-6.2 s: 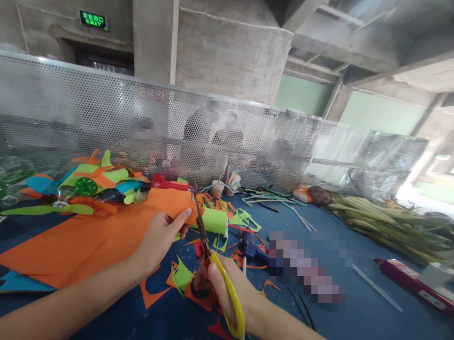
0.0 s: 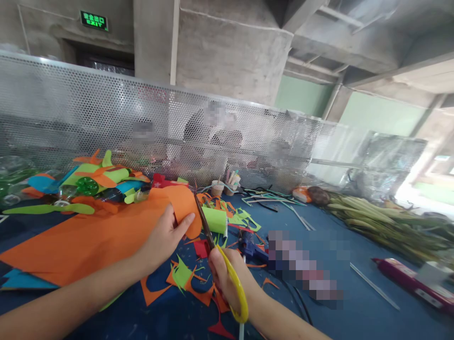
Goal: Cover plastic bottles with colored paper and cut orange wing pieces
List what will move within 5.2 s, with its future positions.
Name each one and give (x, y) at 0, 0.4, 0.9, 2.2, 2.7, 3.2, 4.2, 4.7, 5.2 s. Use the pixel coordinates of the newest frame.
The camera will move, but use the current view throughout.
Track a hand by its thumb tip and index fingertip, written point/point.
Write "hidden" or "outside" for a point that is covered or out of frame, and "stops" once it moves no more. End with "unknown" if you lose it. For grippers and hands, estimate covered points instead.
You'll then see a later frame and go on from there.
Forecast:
scissors with yellow and red handles: (215, 247) (227, 237) (219, 247) hidden (214, 249) (216, 251) (217, 250) (211, 247) (204, 255)
orange paper wing piece: (182, 203) (199, 217) (188, 230) (187, 234) (189, 242) (195, 249) (197, 249) (185, 227) (182, 212)
left hand: (196, 214)/(190, 207) (208, 236)/(207, 213) (195, 209)/(195, 216) (196, 208)/(194, 213) (201, 211)/(199, 218) (203, 213)/(198, 223) (203, 215)/(199, 220) (188, 200)/(185, 209) (181, 192)/(177, 198)
right hand: (206, 243)/(217, 272) (201, 244)/(218, 249) (196, 266)/(211, 262) unknown

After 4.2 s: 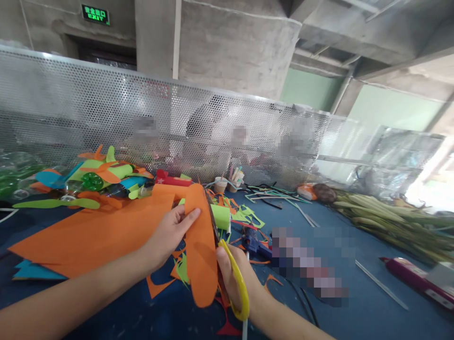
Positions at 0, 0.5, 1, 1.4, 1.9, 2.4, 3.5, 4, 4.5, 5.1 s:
scissors with yellow and red handles: (221, 246) (215, 242) (208, 251) (234, 232) (236, 231) (232, 234) (225, 240) stops
orange paper wing piece: (201, 245) (189, 223) (186, 208) (191, 213) (192, 241) (193, 226) (205, 231) stops
left hand: (207, 211)/(203, 216) (192, 196)/(189, 204) (184, 188)/(180, 194) (191, 198)/(185, 186) (195, 234)/(201, 232) (200, 206)/(193, 205) (205, 210)/(195, 211) stops
right hand: (212, 241)/(216, 266) (202, 259)/(214, 265) (194, 256)/(208, 264) (208, 239)/(223, 239) (216, 240)/(222, 239) unknown

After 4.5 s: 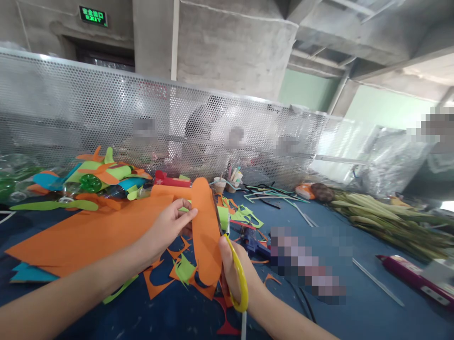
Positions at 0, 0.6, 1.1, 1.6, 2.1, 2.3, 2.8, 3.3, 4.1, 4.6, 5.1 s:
scissors with yellow and red handles: (224, 238) (224, 238) (225, 237) (221, 239) (197, 272) (192, 278) stops
orange paper wing piece: (206, 231) (205, 231) (205, 234) (200, 225) (184, 202) (192, 216) (211, 216) stops
left hand: (204, 209)/(193, 213) (204, 209)/(192, 213) (208, 215)/(195, 216) (198, 206)/(190, 208) (181, 191)/(178, 190) (190, 201)/(187, 200) (209, 228)/(208, 221) (217, 236)/(217, 229) (215, 236)/(212, 234) (215, 235)/(211, 236) (216, 236)/(209, 240)
right hand: (213, 234)/(214, 260) (211, 232)/(214, 261) (214, 229)/(219, 256) (207, 233)/(214, 255) (196, 274)/(206, 273) (196, 269)/(203, 261) (213, 230)/(218, 233) (219, 223)/(228, 227) (222, 223)/(223, 223) (213, 229)/(215, 221) (205, 238)/(209, 227)

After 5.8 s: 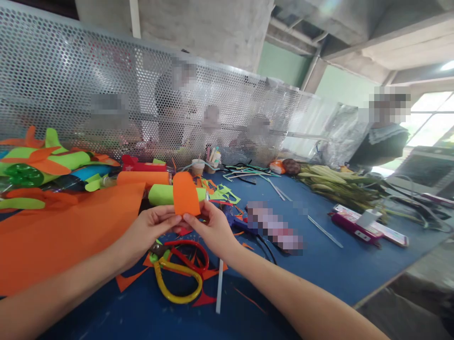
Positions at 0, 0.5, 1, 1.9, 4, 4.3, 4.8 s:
orange paper wing piece: (186, 195) (183, 192) (179, 197) (182, 200) (178, 210) (185, 208) (170, 220)
left hand: (186, 216)/(189, 210) (186, 213)/(180, 213) (181, 208)/(176, 208) (185, 223)/(183, 222) (180, 212)/(177, 207) (173, 203)/(166, 183) (174, 223)/(184, 204)
right hand: (184, 215)/(188, 213) (187, 207)/(189, 214) (185, 209)/(189, 219) (178, 220)/(181, 219) (194, 208)/(187, 204) (197, 208)/(193, 204) (178, 223)/(188, 225)

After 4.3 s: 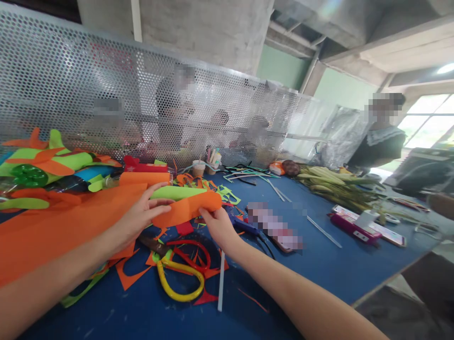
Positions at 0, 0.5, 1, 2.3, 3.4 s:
scissors with yellow and red handles: (172, 260) (172, 260) (171, 258) (195, 223) (191, 227)
orange paper wing piece: (187, 209) (173, 220) (155, 198) (148, 176) (159, 198)
left hand: (175, 203)/(169, 184) (177, 223)/(186, 204) (165, 201)/(168, 182) (152, 184)/(156, 157) (160, 206)/(173, 175)
right hand: (198, 208)/(194, 205) (181, 222)/(190, 225) (169, 273)/(186, 256) (179, 220)/(199, 241) (174, 227)/(197, 245)

